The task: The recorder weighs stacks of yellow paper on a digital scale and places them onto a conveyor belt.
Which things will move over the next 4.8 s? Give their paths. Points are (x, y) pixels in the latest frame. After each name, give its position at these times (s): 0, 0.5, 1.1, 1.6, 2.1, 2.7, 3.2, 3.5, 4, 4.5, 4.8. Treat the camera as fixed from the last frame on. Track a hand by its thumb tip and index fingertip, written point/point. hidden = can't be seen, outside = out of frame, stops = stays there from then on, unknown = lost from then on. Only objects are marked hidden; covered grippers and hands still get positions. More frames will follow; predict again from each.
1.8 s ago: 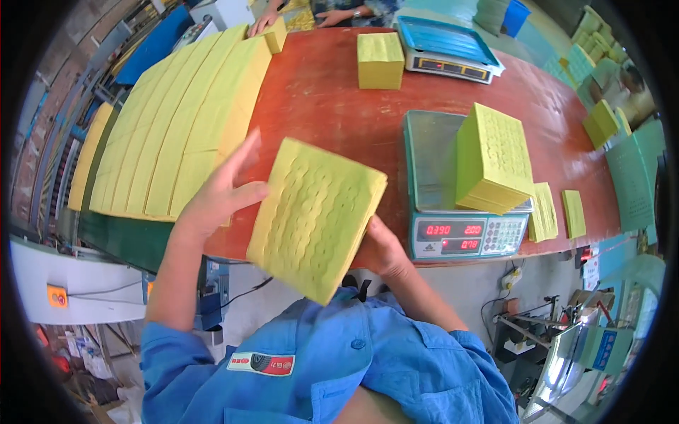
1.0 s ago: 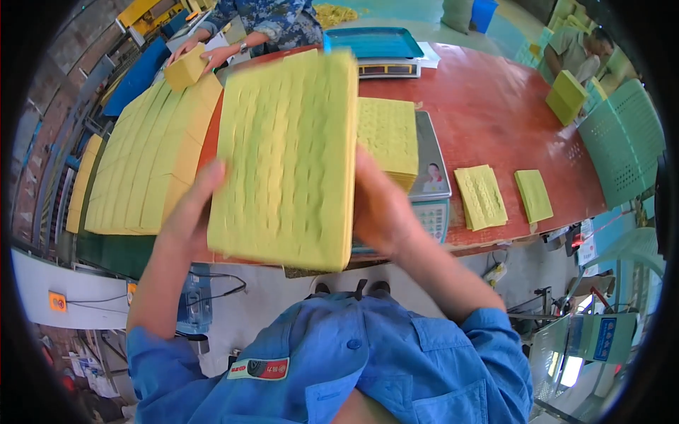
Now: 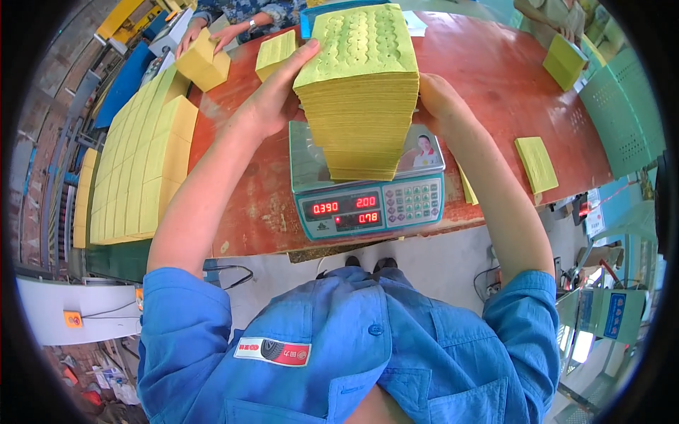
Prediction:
thick yellow paper stack: (355, 74) (358, 82) (358, 77) (364, 70) (356, 74) (353, 74) (378, 70) (378, 70) (378, 70) (338, 76) (373, 94)
thick yellow paper stack: (361, 161) (361, 161) (361, 155) (377, 146) (373, 134) (372, 139) stops
left hand: (315, 40)/(336, 55) (311, 50)/(328, 61) (319, 77)/(347, 74) (306, 97)/(330, 86) (278, 140)/(302, 126) (225, 158)/(234, 133) unknown
right hand: (402, 73)/(387, 82) (400, 76)/(387, 90) (394, 72)/(375, 79) (401, 65)/(388, 66) (433, 65)/(416, 65) (457, 75)/(438, 74) (469, 118)/(448, 110) (517, 173)/(496, 162) (535, 210)/(518, 203) (533, 220)/(517, 214) (532, 225)/(516, 219)

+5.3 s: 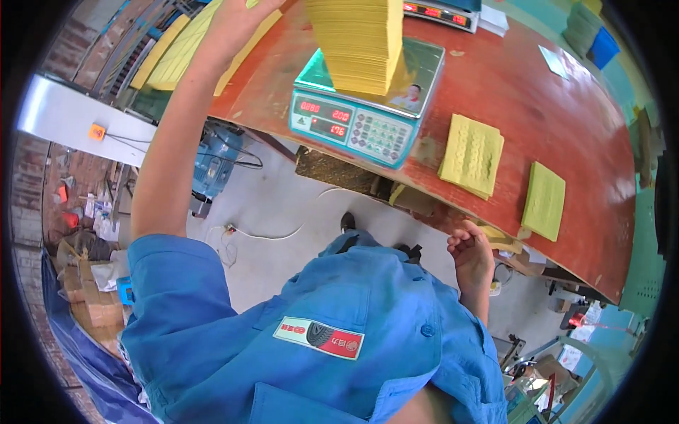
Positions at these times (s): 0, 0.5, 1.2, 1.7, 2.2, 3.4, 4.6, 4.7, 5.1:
loose pile of yellow sheets: (471, 156) (471, 156) (474, 151) (469, 171) (471, 161) (469, 169) stops
thin sheaf of yellow sheets: hidden hidden hidden hidden (471, 160) (469, 167) (491, 177) (492, 179) (481, 91)
left hand: outside outside (445, 186)/(467, 153) (433, 190)/(452, 184) (440, 187)/(455, 175) (445, 149)/(443, 146) (457, 167)/(454, 159) (455, 169)/(452, 161) (433, 94)/(424, 95)
right hand: (483, 236)/(467, 223) (460, 209)/(446, 197) (478, 223)/(475, 212) (479, 220)/(478, 212) (473, 203)/(480, 193) (474, 208)/(488, 195) (511, 195)/(514, 195) (508, 198)/(511, 197) (520, 125)/(516, 119)

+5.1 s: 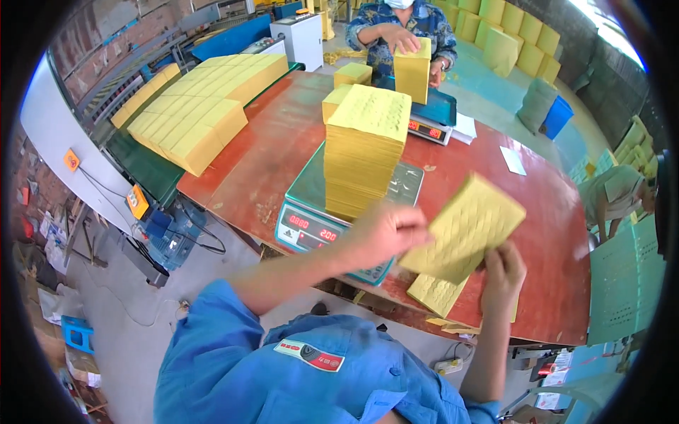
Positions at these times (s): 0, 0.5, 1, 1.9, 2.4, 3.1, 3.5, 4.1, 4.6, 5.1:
thin sheaf of yellow sheets: (464, 229) (384, 101) (386, 110) (383, 112) hidden hidden hidden hidden hidden hidden
left hand: (428, 236)/(419, 235) (354, 87)/(346, 99) (357, 95)/(348, 108) (351, 102)/(345, 114) (289, 124)/(289, 137) (246, 207)/(250, 213) (243, 189)/(247, 196) (256, 158)/(260, 165) (263, 143)/(266, 150) (261, 148)/(265, 154)
right hand: (490, 251)/(487, 245) (419, 101)/(417, 97) (421, 111)/(419, 107) (416, 113)/(420, 108) (458, 153)/(455, 144) (458, 270)/(459, 259) (445, 251)/(444, 242) (435, 223)/(431, 216) (431, 215)/(427, 209) (427, 212)/(424, 208)

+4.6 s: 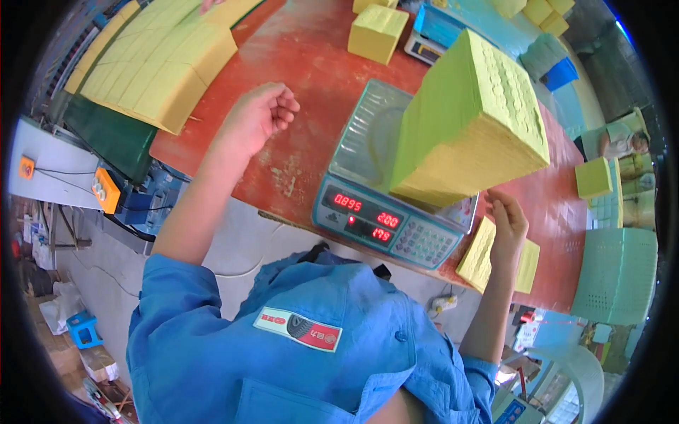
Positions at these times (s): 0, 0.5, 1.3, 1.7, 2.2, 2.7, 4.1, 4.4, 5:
thick yellow paper stack: (486, 114) (486, 114) (486, 114) (486, 114) (460, 98) (467, 107) (216, 145) (231, 122) (230, 122)
thick yellow paper stack: (430, 170) (430, 170) (430, 170) (430, 170) (430, 170) (430, 170) (430, 170) (430, 170) (418, 150)
left hand: (280, 86)/(285, 96) (275, 94)/(281, 103) (318, 89)/(335, 111) (473, 26)/(424, 42) (449, 45)/(419, 55) (409, 44)/(413, 65) (175, 152)/(192, 140) (202, 123)/(214, 122) (421, 128)/(414, 132)
right hand: (498, 203)/(492, 193) (493, 198)/(488, 190) (494, 215)/(489, 205) (494, 252)/(488, 246) (490, 235)/(485, 221) (463, 189)/(464, 169) (250, 206)/(247, 184) (240, 184)/(244, 168) (438, 192)/(446, 177)

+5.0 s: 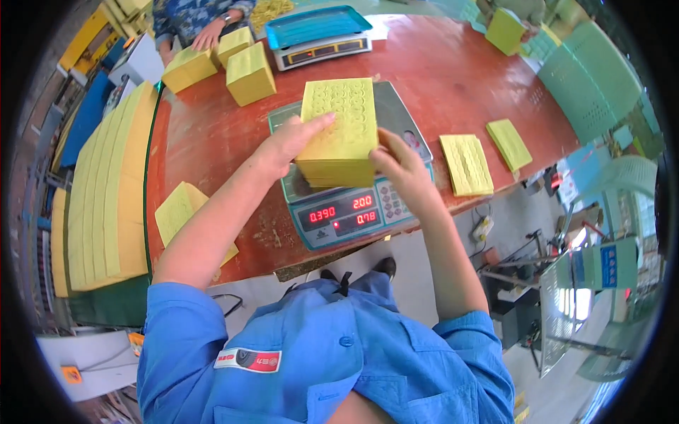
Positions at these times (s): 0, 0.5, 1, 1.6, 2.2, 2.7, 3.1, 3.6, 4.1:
thick yellow paper stack: (187, 215) (187, 215) (187, 215) (187, 215) (187, 215) (191, 223) (185, 225) (172, 224) (172, 224)
thick yellow paper stack: (339, 132) (408, 155) (496, 132) (474, 87) (468, 94) stops
thick yellow paper stack: (249, 74) (249, 74) (249, 74) (249, 74) (249, 74) (249, 74) (236, 91) (225, 217) (258, 263)
left hand: (325, 115)/(328, 122) (388, 149)/(379, 144) (477, 129)/(466, 111) (455, 79)/(466, 90) (251, 162)/(247, 160) (225, 242)/(189, 223) (218, 247)/(187, 223) (222, 252)/(183, 232) (248, 269)/(219, 243)
right hand: (378, 149)/(379, 133) (436, 210)/(421, 184) (513, 153)/(507, 136) (489, 95)/(489, 81) (440, 68)/(436, 53) (271, 66)/(281, 61) (244, 90)/(252, 85) (246, 226)/(251, 194) (331, 269)/(324, 263)

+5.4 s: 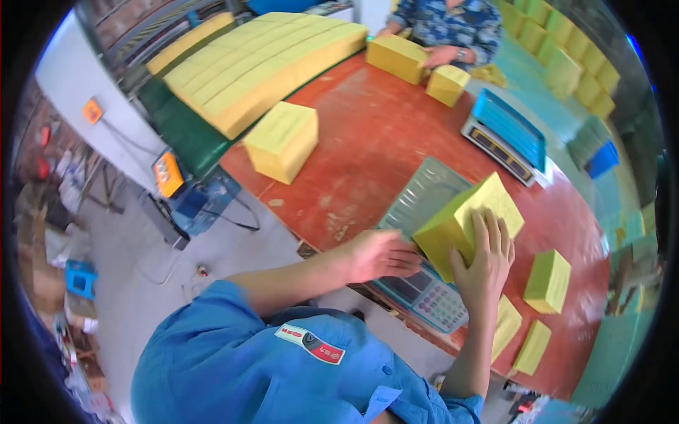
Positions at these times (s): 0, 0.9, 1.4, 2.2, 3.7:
thick yellow paper stack: (282, 141) (309, 193) (284, 205) (274, 207) (376, 203)
left hand: (401, 225)/(416, 240) (263, 198)/(281, 163) (241, 202)/(267, 202) (242, 201)/(261, 200) (326, 156)/(355, 159)
right hand: (459, 250)/(479, 215) (326, 181)/(339, 160) (294, 217)/(314, 209) (307, 228)/(317, 228) (407, 262)/(404, 241)

